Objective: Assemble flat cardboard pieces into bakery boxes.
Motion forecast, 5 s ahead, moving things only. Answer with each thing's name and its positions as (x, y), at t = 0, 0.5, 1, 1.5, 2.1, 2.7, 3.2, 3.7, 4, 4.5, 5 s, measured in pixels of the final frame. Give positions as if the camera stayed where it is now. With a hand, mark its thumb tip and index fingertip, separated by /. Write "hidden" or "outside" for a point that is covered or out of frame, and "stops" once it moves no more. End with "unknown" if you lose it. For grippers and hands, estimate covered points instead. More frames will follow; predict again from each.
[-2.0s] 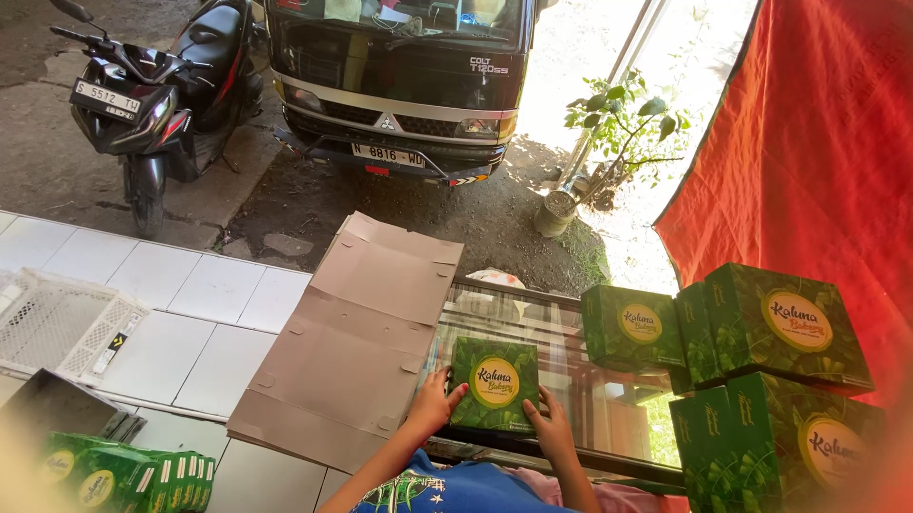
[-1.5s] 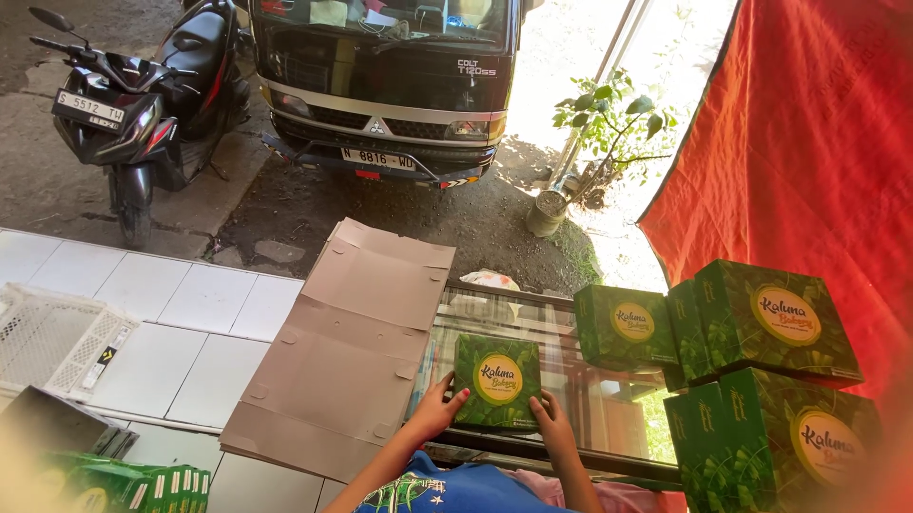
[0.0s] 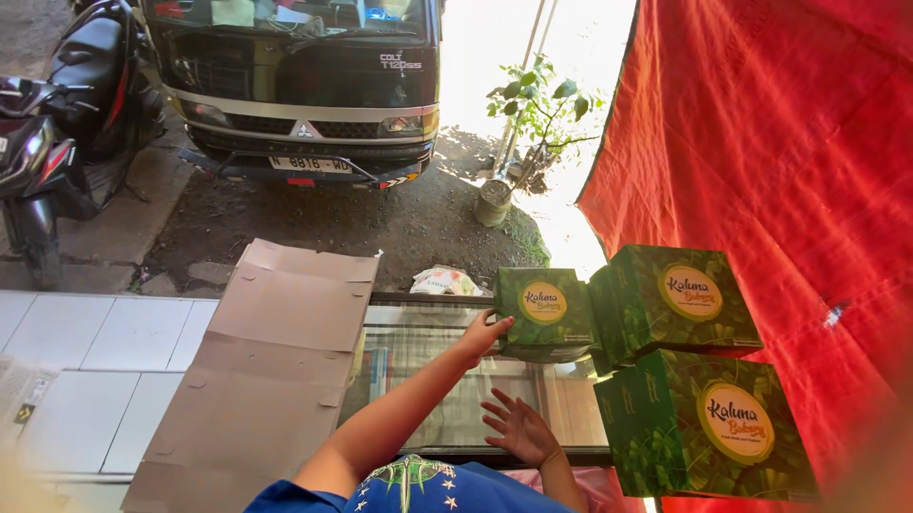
brown and green cardboard box blank: (268, 370) (268, 370) (268, 370) (268, 370) (255, 374) (260, 382) (293, 348) (371, 352) (378, 349) stops
left hand: (510, 319)/(502, 311) (526, 314)/(510, 306) (447, 324)/(434, 303) (325, 386)/(295, 367) (338, 412)/(307, 387) (292, 395)/(296, 399) (321, 371)/(330, 367) (433, 440)/(417, 399) (426, 472)/(418, 413) (412, 472)/(421, 433) (398, 434)/(396, 433)
right hand: (518, 396)/(491, 388) (513, 396)/(484, 393) (515, 392)/(487, 388) (517, 392)/(494, 384) (511, 392)/(491, 383) (508, 385)/(491, 377) (485, 390)/(473, 389) (442, 396)/(441, 386) (425, 416)/(421, 417) (440, 405)/(436, 407) (443, 408)/(441, 414)

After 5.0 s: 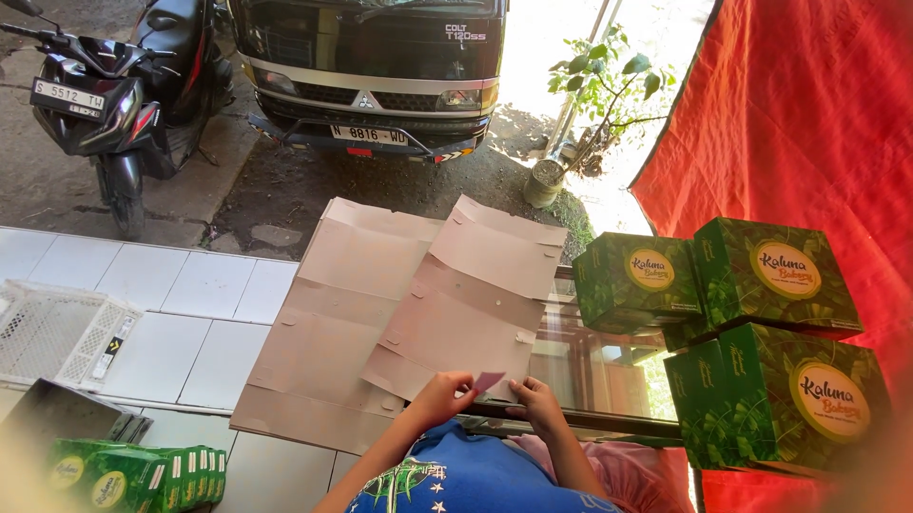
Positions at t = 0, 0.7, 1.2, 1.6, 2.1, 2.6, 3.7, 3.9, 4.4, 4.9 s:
left hand: (477, 393)/(473, 392) (483, 384)/(470, 385) (484, 398)/(473, 394) (485, 400)/(477, 392) (488, 397)/(478, 393) (490, 405)/(487, 399) (501, 400)/(492, 405) (501, 398)/(491, 400) (493, 396)/(493, 396) (495, 406)/(493, 405)
right hand: (513, 378)/(509, 383) (489, 385)/(494, 396) (519, 353)/(521, 345) (527, 332)/(530, 319) (507, 368)/(510, 358) (512, 372)/(509, 378) (500, 406)/(499, 413) (500, 399)/(496, 406) (503, 394)/(501, 401) (502, 401)/(503, 405)

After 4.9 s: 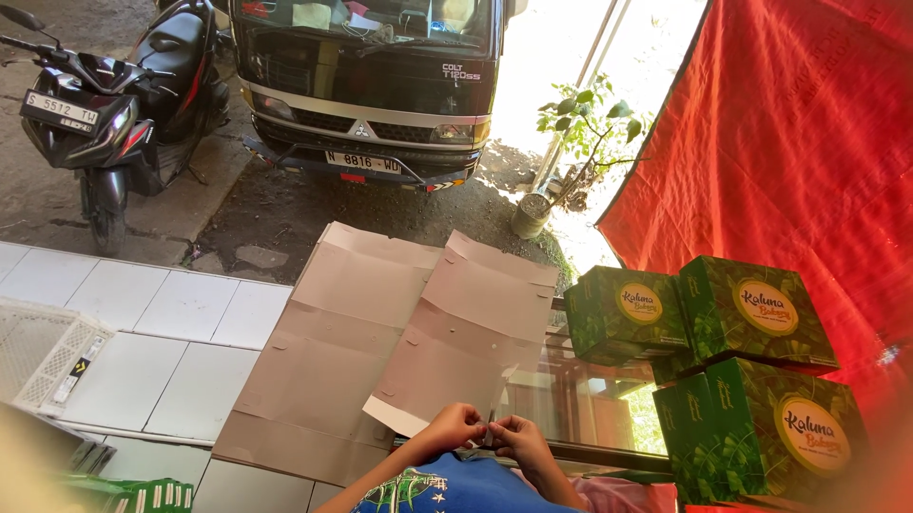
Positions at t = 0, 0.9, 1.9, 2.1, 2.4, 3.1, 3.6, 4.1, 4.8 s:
brown and green cardboard box blank: (468, 332) (476, 335) (477, 332) (481, 332) (486, 330) (487, 333) (488, 334) (488, 338) (491, 344)
left hand: (485, 428)/(483, 428) (443, 416)/(433, 408) (409, 385)/(402, 387) (417, 392)/(408, 394) (433, 400)/(423, 403) (443, 410)/(447, 419) (443, 410)/(448, 417) (445, 421)/(442, 423) (442, 429)/(441, 429)
right hand: (492, 423)/(493, 428) (509, 428)/(516, 431) (506, 420)/(516, 422) (473, 433)/(478, 415) (459, 441)/(453, 435) (463, 437)/(454, 414) (467, 439)/(453, 419) (457, 424)/(455, 418) (452, 431)/(452, 432)

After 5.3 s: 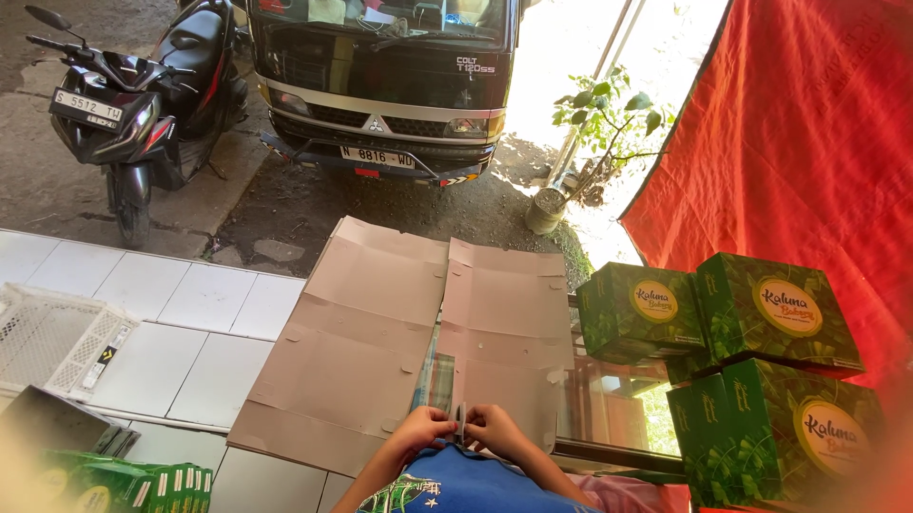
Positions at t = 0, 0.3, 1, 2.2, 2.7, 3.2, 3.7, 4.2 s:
brown and green cardboard box blank: (502, 341) (501, 341) (500, 342) (502, 344) (506, 336) (480, 340) stops
left hand: (457, 424)/(457, 425) (458, 422)/(456, 426) (465, 417)/(447, 403) (451, 429)/(453, 409) (443, 407)/(444, 374) (474, 361)/(466, 360) (557, 363)/(547, 350) (498, 343)/(498, 337)
right hand: (464, 427)/(464, 428) (462, 425)/(464, 428) (455, 431)/(455, 434) (545, 384)/(552, 387) (548, 372)/(548, 377) (514, 388)/(518, 391) stops

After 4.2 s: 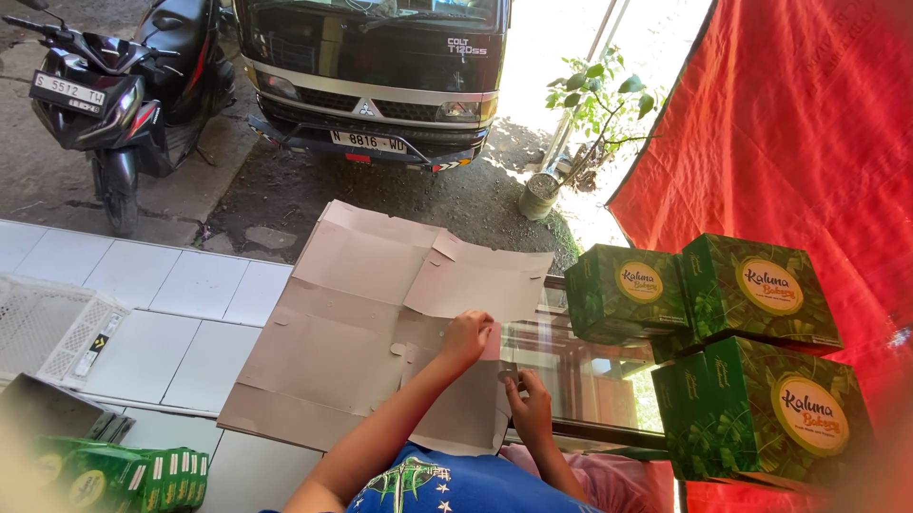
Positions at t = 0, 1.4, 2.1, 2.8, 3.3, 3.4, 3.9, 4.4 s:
brown and green cardboard box blank: (466, 322) (466, 344) stops
left hand: (488, 329)/(489, 323) (493, 384)/(494, 378) (493, 381)/(497, 378) (494, 374)/(497, 377) (498, 378)/(500, 386) (499, 378)/(501, 386) (498, 380)/(494, 381) (496, 377)/(492, 378)

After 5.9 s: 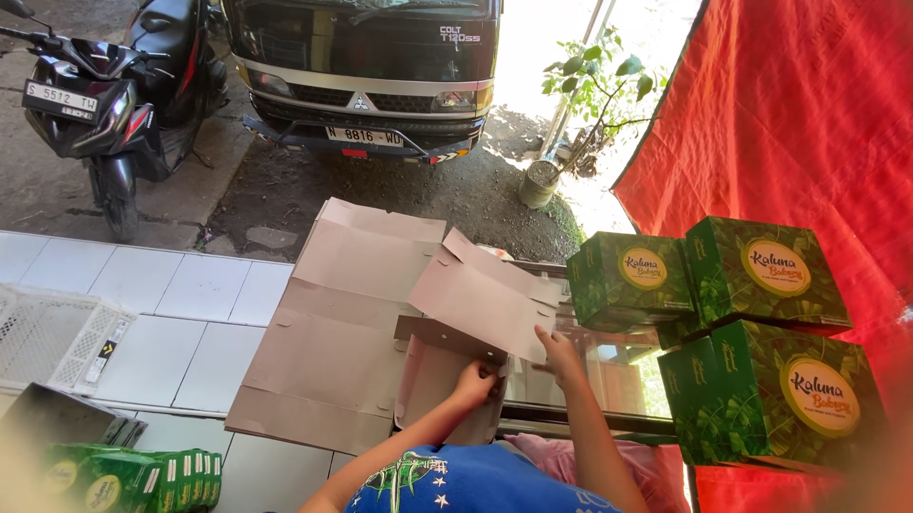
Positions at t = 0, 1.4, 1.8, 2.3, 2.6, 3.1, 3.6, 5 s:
brown and green cardboard box blank: (468, 333) (461, 331) (464, 341) (456, 341) (456, 342) (453, 345) (451, 347) (483, 352)
left hand: (496, 374)/(494, 370) (476, 315)/(482, 292) (472, 328)/(477, 314) (497, 350)/(495, 342) (501, 353)/(501, 345) (502, 352)/(500, 347) (493, 349)/(492, 333) (408, 311)/(409, 294)
right hand: (540, 324)/(544, 332) (523, 345)/(522, 335) (519, 339)/(515, 331) (514, 339)/(514, 338) (511, 342)/(512, 341) (520, 345)/(522, 342) (507, 357)/(510, 348) (555, 336)/(569, 329)

